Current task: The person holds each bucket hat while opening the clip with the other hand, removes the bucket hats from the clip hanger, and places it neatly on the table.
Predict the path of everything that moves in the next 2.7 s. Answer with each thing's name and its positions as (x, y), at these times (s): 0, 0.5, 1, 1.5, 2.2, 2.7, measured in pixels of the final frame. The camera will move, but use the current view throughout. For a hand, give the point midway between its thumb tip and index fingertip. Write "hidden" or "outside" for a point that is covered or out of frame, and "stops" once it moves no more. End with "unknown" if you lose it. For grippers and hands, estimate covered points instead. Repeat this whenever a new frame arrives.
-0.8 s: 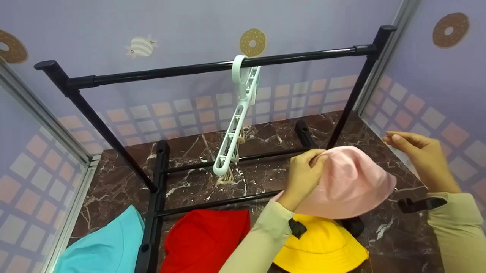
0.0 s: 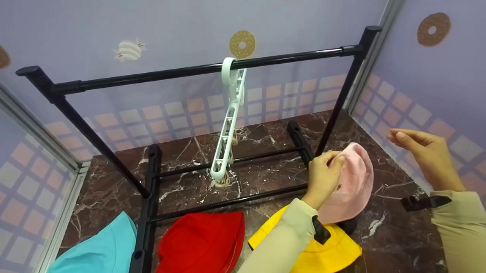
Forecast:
pink bucket hat: (351, 184) (386, 200) (372, 222) (384, 230) (390, 231) (391, 232)
left hand: (342, 152) (368, 164) (348, 184) (348, 199) (352, 206) (350, 208)
right hand: (391, 131) (401, 131) (399, 136) (395, 142) (390, 147) (382, 152)

